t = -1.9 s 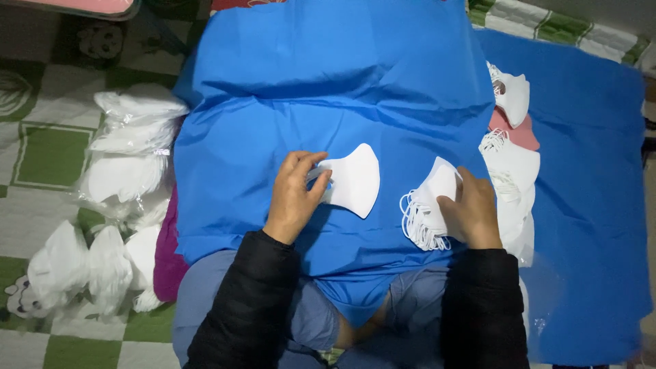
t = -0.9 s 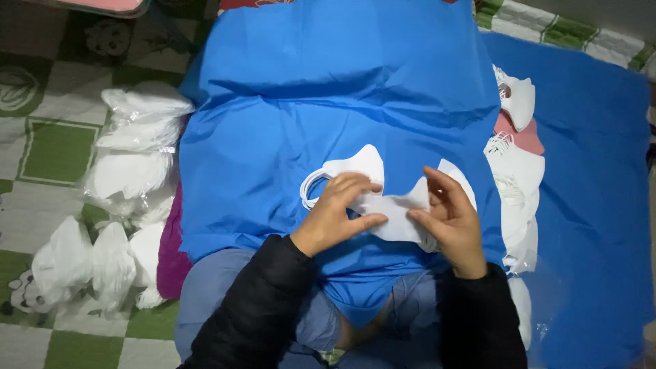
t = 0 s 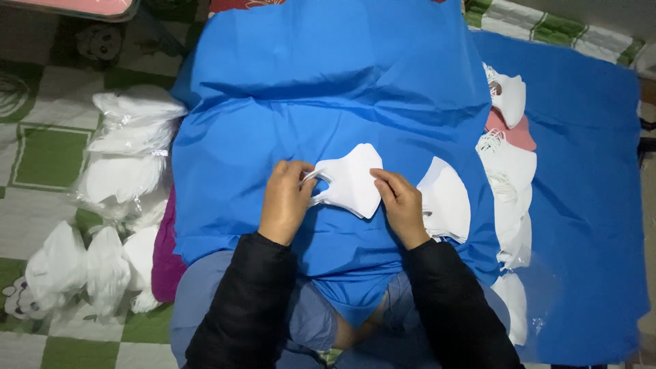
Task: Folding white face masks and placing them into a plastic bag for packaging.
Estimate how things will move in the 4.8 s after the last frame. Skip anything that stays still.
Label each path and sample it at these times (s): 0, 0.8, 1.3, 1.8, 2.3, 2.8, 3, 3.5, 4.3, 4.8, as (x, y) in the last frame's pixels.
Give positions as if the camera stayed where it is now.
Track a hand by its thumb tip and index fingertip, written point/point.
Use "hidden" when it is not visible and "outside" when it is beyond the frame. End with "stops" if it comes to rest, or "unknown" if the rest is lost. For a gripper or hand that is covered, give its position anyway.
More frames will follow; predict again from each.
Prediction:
white face mask: (447, 199) (447, 199) (447, 199) (447, 199) (435, 198) (431, 199) (428, 199) (426, 199) (424, 198) (421, 198)
left hand: (314, 184)/(311, 171) (302, 185)/(304, 168) (319, 185)/(307, 166) (317, 172)/(313, 155) (319, 174)/(317, 158) stops
right hand: (377, 181)/(372, 171) (372, 183)/(365, 170) (372, 183)/(368, 165) (470, 198)/(500, 174) (447, 206)/(469, 178) (441, 205)/(463, 180) (441, 204)/(464, 178) (442, 205)/(463, 180) (442, 202)/(460, 180) (439, 203)/(455, 179)

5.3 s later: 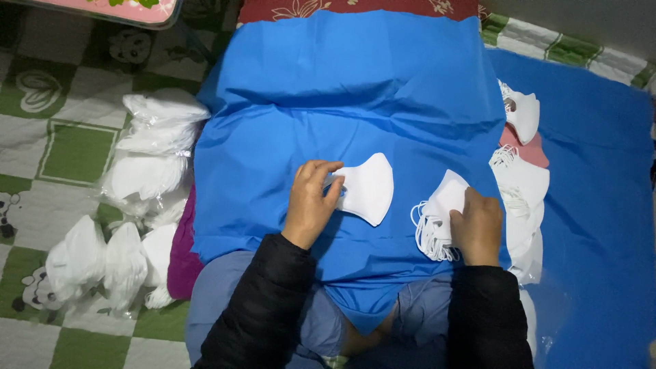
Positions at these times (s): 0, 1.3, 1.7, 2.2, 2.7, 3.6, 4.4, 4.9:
white face mask: (445, 204) (391, 206) (379, 191) (377, 184) (375, 184) (387, 176) stops
white face mask: hidden (461, 207) (461, 207) (461, 207) (461, 207) (453, 203) (443, 223) (392, 203)
left hand: (341, 181)/(342, 167) (374, 205)/(366, 193) (346, 183)/(341, 176) (331, 188)/(333, 172) (318, 185)/(323, 170) (355, 181)/(357, 168) (385, 208)/(386, 174) (368, 202)/(364, 193)
right hand: (452, 215)/(468, 194) (408, 219)/(420, 176) (399, 199)/(408, 174) (389, 189)/(387, 171) (387, 192)/(375, 178) (447, 214)/(469, 192) (461, 218)/(452, 210) (413, 207)/(418, 183)

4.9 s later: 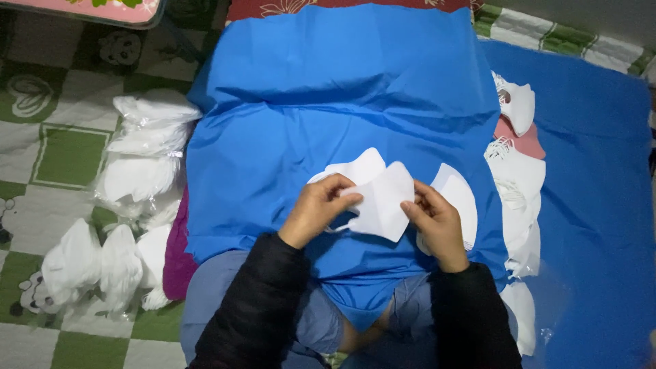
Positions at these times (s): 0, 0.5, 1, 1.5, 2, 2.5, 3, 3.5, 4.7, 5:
white face mask: (382, 202) (368, 185) (361, 184) (358, 184) (362, 185) (362, 185) (362, 185) (362, 185) hidden hidden
white face mask: (456, 200) (456, 200) (456, 200) (456, 200) (456, 200) (450, 203) (449, 204) (447, 208) (367, 186) (360, 185)
left hand: (360, 201)/(355, 192) (327, 178)/(331, 168) (320, 188)/(322, 171) (311, 187)/(312, 174) (336, 177)/(324, 162) (339, 178)/(335, 165) (338, 179)/(338, 166) (343, 179)/(343, 166) (331, 178)/(331, 171) (325, 185)/(326, 170)
right hand: (406, 205)/(410, 182) (389, 189)/(388, 173) (382, 190)/(374, 176) (381, 193)/(369, 178) (465, 201)/(476, 184) (447, 215)/(467, 192) (449, 211)/(471, 190) (460, 204)/(467, 199) (396, 187)/(393, 171) (387, 189)/(383, 172)

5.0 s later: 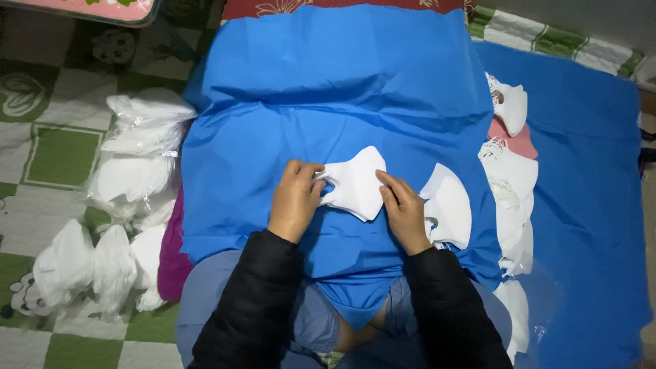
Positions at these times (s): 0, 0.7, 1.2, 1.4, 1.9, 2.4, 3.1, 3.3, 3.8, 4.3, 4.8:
white face mask: (449, 205) (449, 205) (449, 205) (443, 201) (445, 204) (397, 210) (366, 180) (362, 180) (359, 180) (357, 180) (364, 176)
left hand: (320, 185)/(321, 170) (311, 186)/(312, 171) (333, 174)/(329, 157) (337, 177)/(335, 161) (339, 178)/(338, 163) (378, 216)/(376, 194) (327, 182)/(324, 170) (325, 187)/(322, 171) (318, 190)/(317, 171) (312, 187)/(312, 172) (345, 191)/(339, 160)
right hand: (382, 188)/(378, 172) (377, 195)/(366, 178) (452, 213)/(471, 189) (440, 214)/(461, 187) (443, 208)/(463, 192) (418, 203)/(432, 169) (381, 189)/(380, 173) (379, 188)/(374, 173) (378, 190)/(375, 172) (378, 190)/(373, 171) (459, 195)/(477, 176)

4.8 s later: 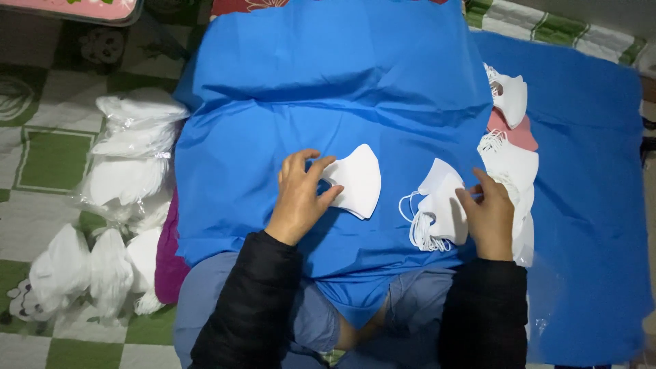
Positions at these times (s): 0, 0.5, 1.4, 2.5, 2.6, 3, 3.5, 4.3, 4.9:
white face mask: (445, 202) (442, 199) (442, 199) (444, 197) (443, 197) (443, 198) (414, 212) (356, 179) (349, 180)
left hand: (340, 191)/(333, 159) (341, 183)/(334, 159) (345, 185)/(343, 164) (348, 187)/(346, 165) (348, 187)/(348, 165) (350, 190)/(351, 168) (389, 235)/(384, 180) (320, 176)/(317, 169) (305, 185)/(303, 167)
right hand: (456, 193)/(473, 173) (437, 211)/(460, 185) (440, 210)/(460, 194) (455, 199)/(463, 183) (455, 198)/(463, 181) (454, 199)/(457, 187) (427, 210)/(441, 189) (375, 181)/(370, 167) (369, 185)/(364, 172)

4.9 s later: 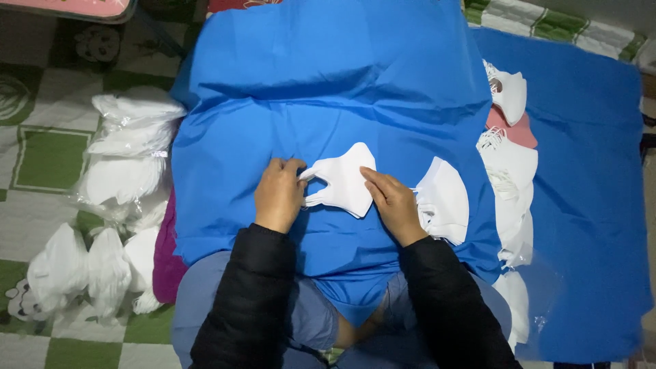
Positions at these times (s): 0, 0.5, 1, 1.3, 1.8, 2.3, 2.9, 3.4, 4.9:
white face mask: (445, 199) (445, 199) (441, 195) (437, 195) (438, 194) (420, 200) (355, 180) (345, 181) (348, 180)
left hand: (302, 184)/(301, 166) (307, 187)/(300, 167) (309, 188)/(301, 166) (310, 186)/(296, 157) (317, 185)/(304, 152) (350, 193)/(342, 152) (321, 178)/(317, 168) (308, 181)/(306, 167) (329, 172)/(327, 153)
right hand: (367, 183)/(362, 171) (390, 179)/(388, 161) (440, 208)/(467, 181) (434, 207)/(456, 185) (440, 203)/(470, 168) (444, 203)/(448, 186) (382, 180)/(389, 157) (370, 182)/(368, 166) (435, 210)/(463, 185)

